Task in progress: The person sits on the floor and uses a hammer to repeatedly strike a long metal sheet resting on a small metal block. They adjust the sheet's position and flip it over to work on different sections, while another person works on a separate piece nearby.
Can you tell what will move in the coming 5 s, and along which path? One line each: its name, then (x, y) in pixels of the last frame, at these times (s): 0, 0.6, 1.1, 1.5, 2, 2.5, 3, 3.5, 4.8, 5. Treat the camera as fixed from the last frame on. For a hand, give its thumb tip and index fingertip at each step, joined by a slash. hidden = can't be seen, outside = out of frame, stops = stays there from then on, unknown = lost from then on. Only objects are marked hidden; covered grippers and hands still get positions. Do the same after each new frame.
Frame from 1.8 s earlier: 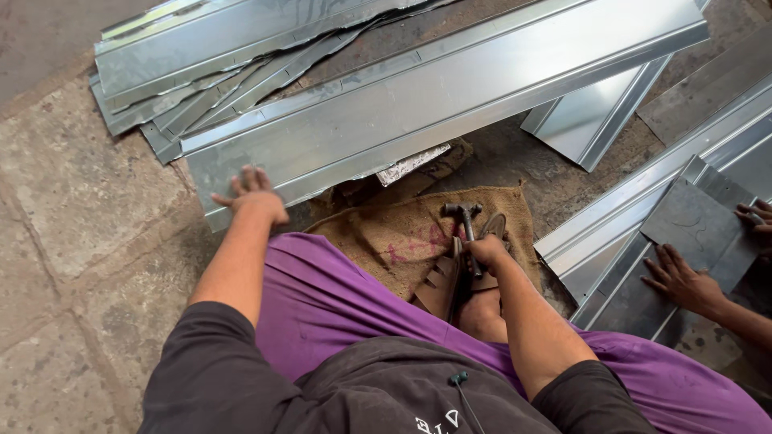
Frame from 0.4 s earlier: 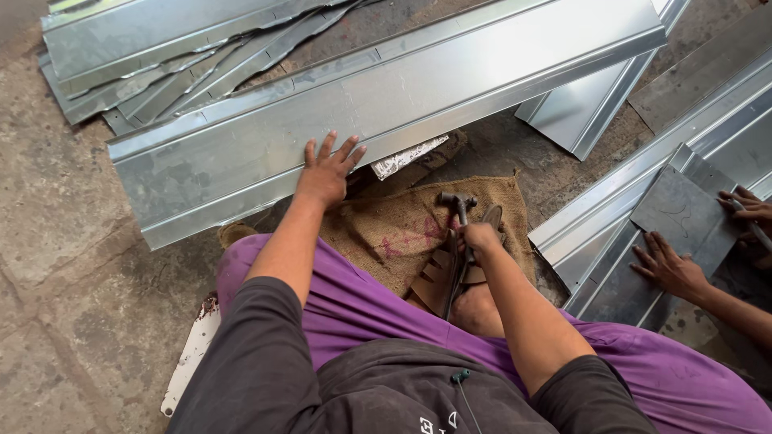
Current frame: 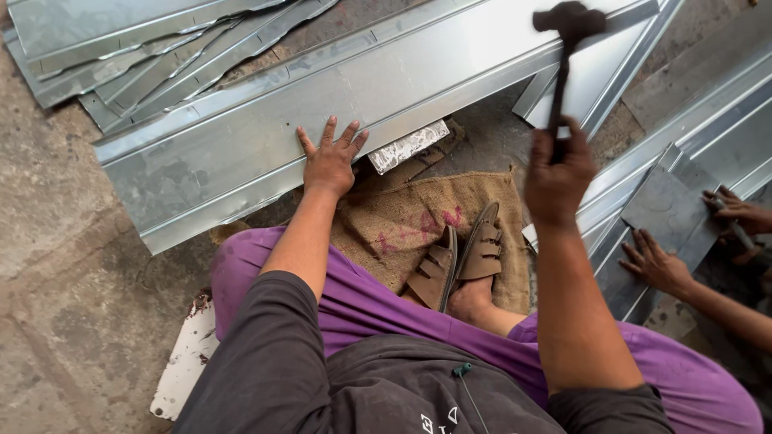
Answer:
hammer: (562, 72) (523, 145) (669, 177) (503, 92) (466, 132) (436, 156) (498, 142) (560, 184) (451, 135) (469, 160)
long galvanized metal sheet: (374, 96) (381, 93) (390, 94) (400, 87) (394, 92) (397, 90) (395, 88) (392, 92) (369, 102) (364, 102)
left hand: (347, 167)/(366, 134) (349, 164)/(364, 134) (339, 163)/(364, 134) (336, 166)/(363, 133) stops
right hand: (539, 134)/(550, 123) (482, 158)/(486, 152) (551, 124)/(545, 119) (491, 138)/(493, 134) (460, 161)/(464, 156) (450, 172)/(455, 162) (476, 154)/(485, 139) (495, 153)/(510, 143) (450, 170)/(457, 156) (451, 174)/(455, 158)

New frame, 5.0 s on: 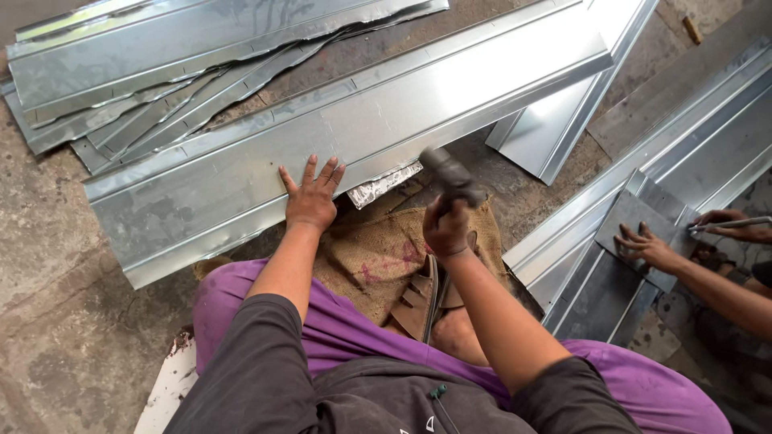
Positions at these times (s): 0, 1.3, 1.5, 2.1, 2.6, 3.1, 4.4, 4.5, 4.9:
hammer: (450, 188) (425, 187) (432, 189) (459, 144) (465, 165) (466, 172) (468, 174) (466, 168) (454, 165)
long galvanized metal sheet: (350, 135) (336, 143) (341, 135) (340, 146) (345, 152) (390, 171) (340, 158) (340, 165) (322, 173)
left hand: (319, 197)/(342, 166) (314, 195)/(336, 166) (306, 200)/(329, 168) (276, 215)/(315, 187) (279, 233)/(312, 196) (343, 259)/(361, 222) (358, 93)/(340, 93) (350, 91)/(334, 98) (334, 95)/(317, 107)
right hand: (433, 201)/(437, 186) (433, 216)/(441, 199) (434, 215)/(444, 197) (456, 184)/(467, 168) (472, 202)/(481, 182) (475, 197)/(480, 186) (473, 202)/(483, 187) (471, 200)/(480, 185) (461, 196)/(469, 182)

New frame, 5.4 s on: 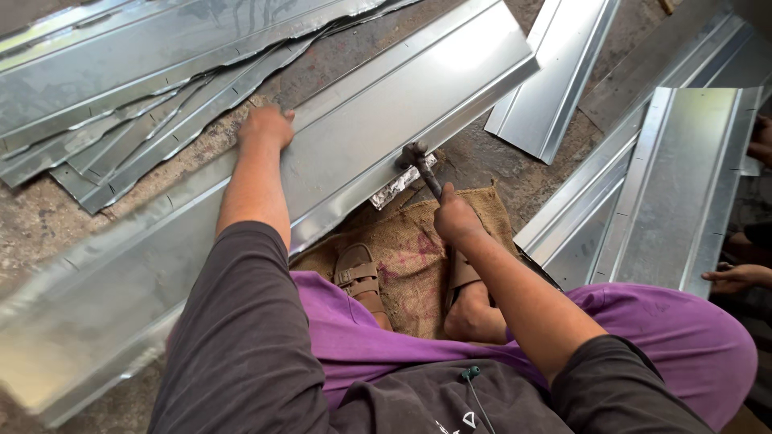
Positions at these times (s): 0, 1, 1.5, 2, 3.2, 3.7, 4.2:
long galvanized metal sheet: (283, 195) (273, 182) (272, 191) (275, 222) (283, 212) (275, 206) (273, 208)
left hand: (297, 114)/(275, 109) (325, 136)/(317, 73) (334, 146)/(322, 77) (310, 167)/(291, 108) (321, 163)/(308, 108) (368, 179)/(366, 134) (369, 185)/(363, 131)
right hand: (444, 206)/(450, 188) (447, 186)/(454, 187) (446, 200)/(458, 192) (436, 212)/(442, 196) (436, 212)/(446, 191) (435, 214)/(442, 198) (440, 195)/(443, 186)

